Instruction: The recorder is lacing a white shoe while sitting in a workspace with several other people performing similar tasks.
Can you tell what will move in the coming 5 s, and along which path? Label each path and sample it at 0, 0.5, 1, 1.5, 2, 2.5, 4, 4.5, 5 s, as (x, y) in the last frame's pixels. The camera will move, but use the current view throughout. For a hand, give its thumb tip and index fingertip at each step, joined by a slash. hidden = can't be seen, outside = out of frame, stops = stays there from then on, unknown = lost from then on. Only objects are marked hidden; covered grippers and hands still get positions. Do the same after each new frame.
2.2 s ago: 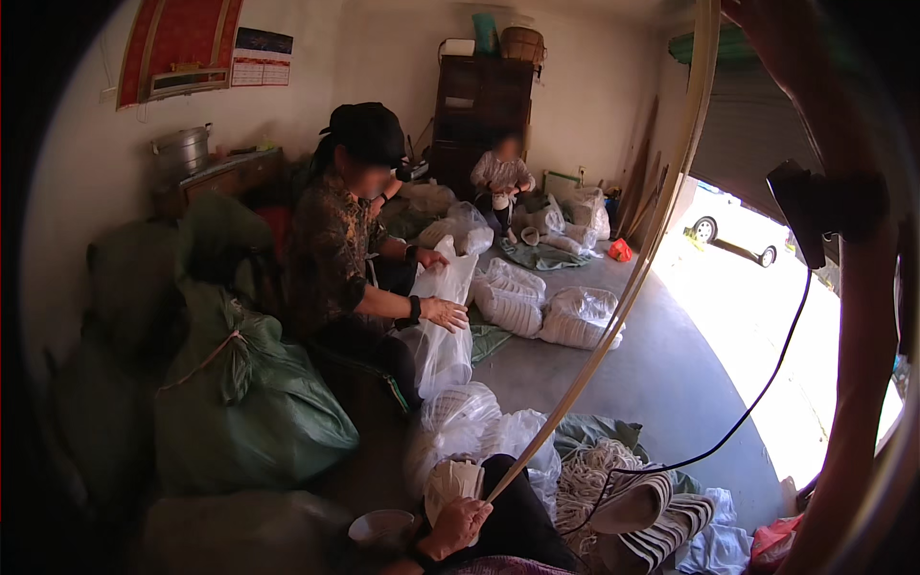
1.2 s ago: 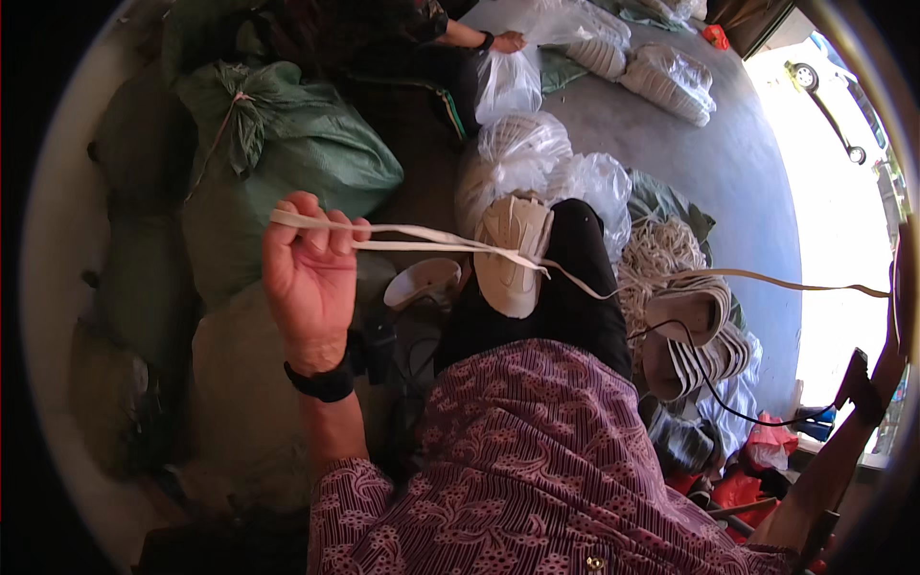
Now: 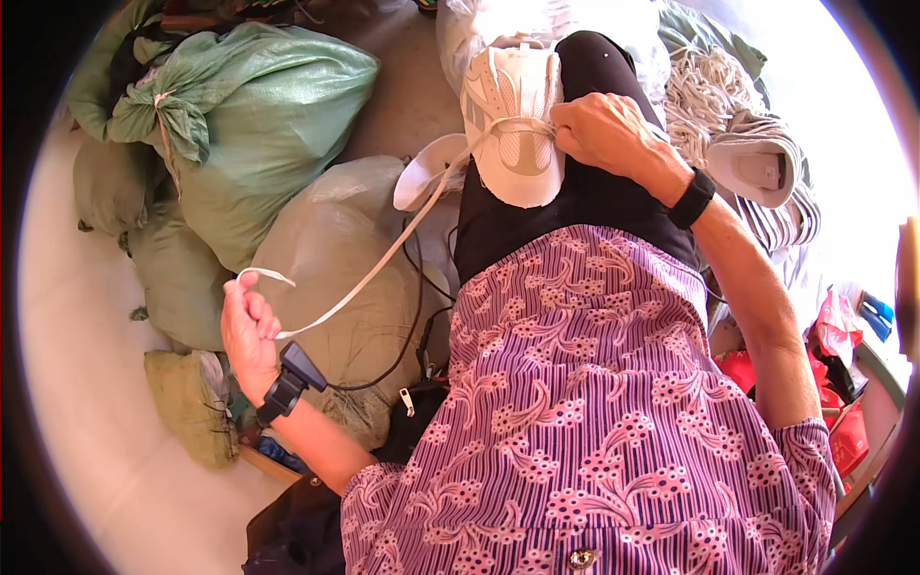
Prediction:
white shoe upper: (513, 125) (508, 124) (494, 117) (493, 113) (487, 113) (481, 112) (471, 107) (469, 112) (478, 110)
white flat shoelace: (428, 204) (440, 202) (457, 169) (485, 131) (486, 130) (494, 122) (482, 140) (496, 127) (502, 129)
left hand: (228, 282)/(250, 279) (298, 199)/(313, 194) (380, 160)/(394, 158) (439, 137)/(453, 143) (444, 144)/(456, 148) (470, 143)/(484, 142) (457, 161)/(474, 161) (482, 123)/(486, 134) (491, 126)/(485, 136)
right hand: (570, 130)/(578, 131) (571, 129)/(575, 130) (558, 118)/(570, 125) (562, 122)/(576, 129) (568, 128)/(578, 135) (557, 116)/(554, 109) (509, 137)/(496, 131) (527, 126)/(511, 119) (533, 126)/(517, 122)

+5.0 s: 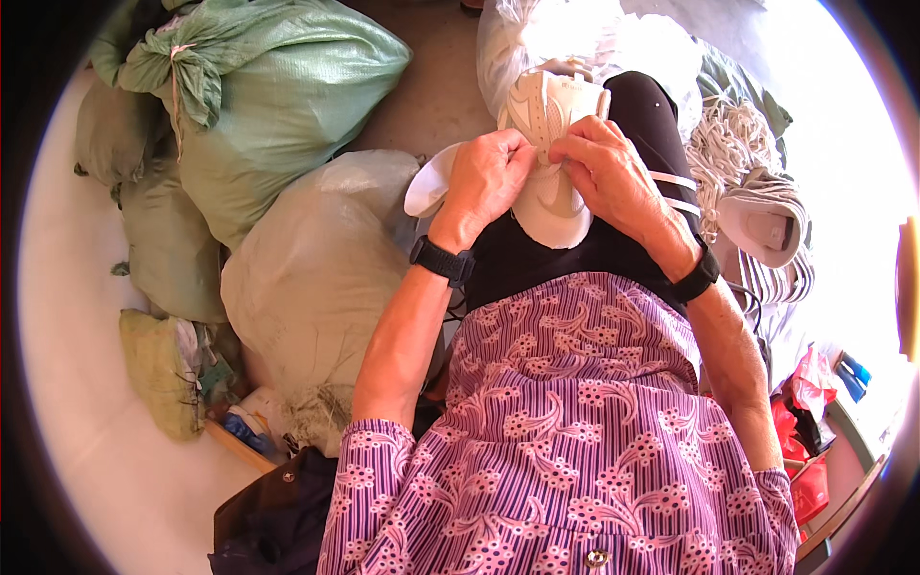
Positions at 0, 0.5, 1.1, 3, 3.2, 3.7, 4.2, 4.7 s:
white flat shoelace: (543, 158) (554, 157) (555, 157) (574, 163) (573, 165) (572, 154) (578, 151) (582, 137)
left hand: (532, 152)/(523, 160) (540, 147)/(535, 139) (531, 151)/(549, 126) (559, 168)/(548, 178) (574, 142)/(564, 147) (570, 150)/(563, 150) (559, 145)/(557, 140) (576, 124)/(566, 119)
right hand: (575, 163)/(560, 155) (578, 152)/(569, 143) (577, 141)/(566, 130) (602, 160)/(587, 136) (598, 170)/(584, 142) (585, 174)/(584, 156) (581, 171)/(583, 157) (589, 175)/(598, 171)

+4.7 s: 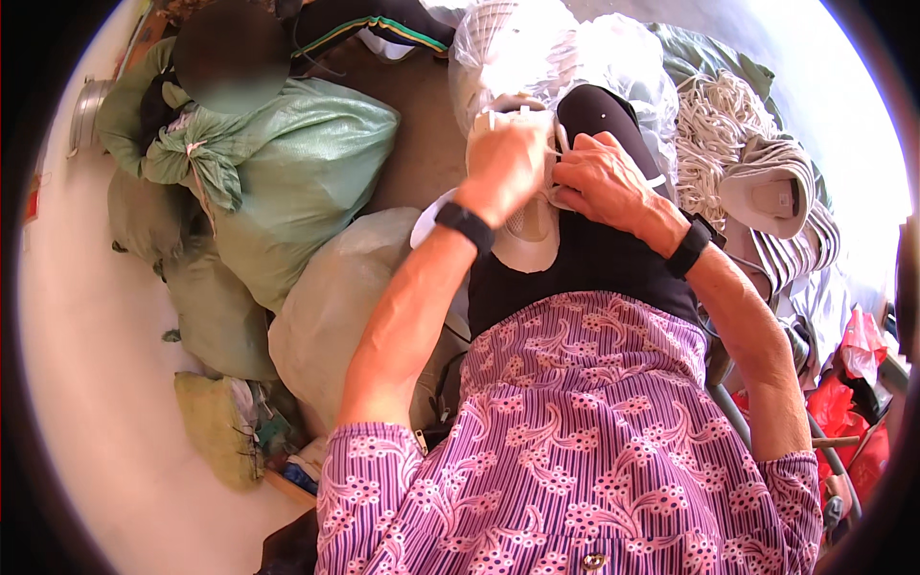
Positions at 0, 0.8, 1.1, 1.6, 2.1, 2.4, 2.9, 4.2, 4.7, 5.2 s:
white flat shoelace: (551, 161) (571, 189) (568, 185) (557, 189) (556, 191) (556, 190) (550, 184) (537, 184) (557, 179) (560, 170)
left hand: (542, 150)/(534, 146) (552, 180)/(552, 174) (551, 167)/(547, 165) (543, 132)/(546, 137) (527, 128)/(539, 133) (531, 125)/(534, 144) (519, 117)/(533, 137) (510, 129)/(511, 138) (548, 219)/(492, 167) (521, 190)/(514, 179)
right hand: (565, 195)/(573, 190) (575, 197)/(578, 191) (575, 191)/(581, 189) (553, 147)/(558, 147) (537, 97)/(527, 97) (518, 119)/(504, 114) (520, 105)/(509, 110) (510, 107)/(498, 126) unknown

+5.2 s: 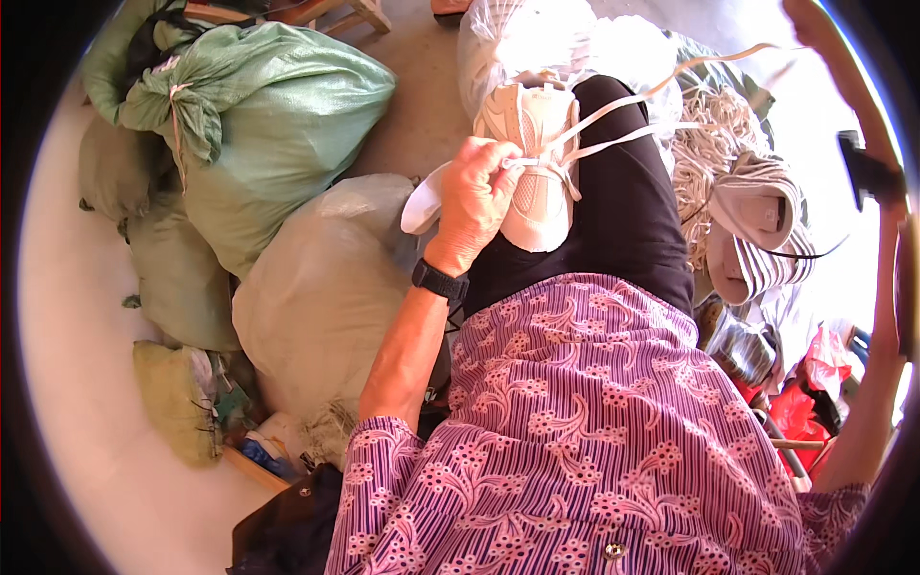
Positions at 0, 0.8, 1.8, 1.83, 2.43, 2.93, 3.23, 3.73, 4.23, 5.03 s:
white flat shoelace: (569, 152) (551, 166) (569, 157) (569, 158) (566, 162) (558, 160) (557, 160) (570, 156) (576, 149) (569, 139)
left hand: (521, 169)/(515, 156) (525, 194)/(522, 182) (518, 171)/(519, 164) (519, 171)/(520, 163) (519, 195)/(521, 192) (506, 149)/(506, 146) (498, 157)/(498, 153) (535, 167)/(544, 161) (554, 167)/(557, 160) (530, 129)/(534, 130)
right hand: (780, 6)/outside (569, 148)/(569, 143) (629, 83)/(630, 79) (628, 84)/(630, 80) (603, 111)/(606, 112) (605, 105)/(604, 102) (614, 103)/(614, 100) (612, 123)/(613, 114) (592, 139)/(602, 136) (612, 96)/(616, 92)

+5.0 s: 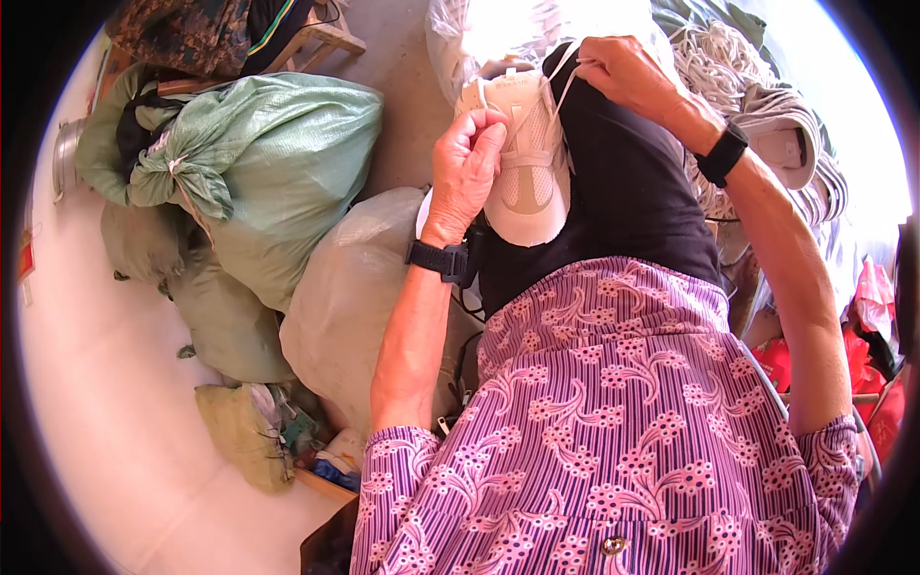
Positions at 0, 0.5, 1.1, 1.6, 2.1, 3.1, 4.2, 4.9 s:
white flat shoelace: (548, 121) (534, 122) (536, 124) (544, 112) (544, 47) (553, 68) (515, 50) hidden
left hand: (502, 123)/(508, 121) (519, 88)/(529, 104) (525, 97)/(529, 113) (493, 116)/(492, 125) (517, 162)/(509, 157) (529, 148)/(525, 147) (537, 175)/(492, 140) (503, 80)/(497, 68)
right hand: (581, 64)/(585, 57) (540, 97)/(536, 91) (539, 111)/(539, 102) outside unknown

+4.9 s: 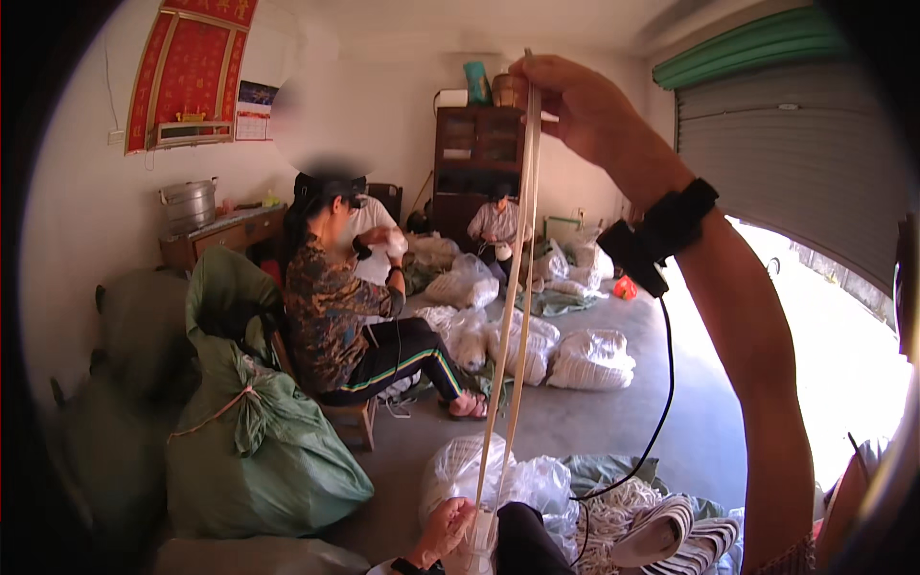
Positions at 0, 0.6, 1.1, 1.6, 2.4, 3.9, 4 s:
white flat shoelace: (513, 309) (551, 328) (483, 550) (419, 554) (470, 541) (464, 549) (464, 548)
left hand: (476, 508)/(472, 502) (507, 447)/(521, 453) (303, 446)/(310, 450) (157, 446)/(158, 448) (447, 527)/(455, 535) (454, 548)/(448, 553) (458, 548)/(454, 551)
right hand: (525, 60)/(512, 68) (590, 84)/(576, 89) unknown

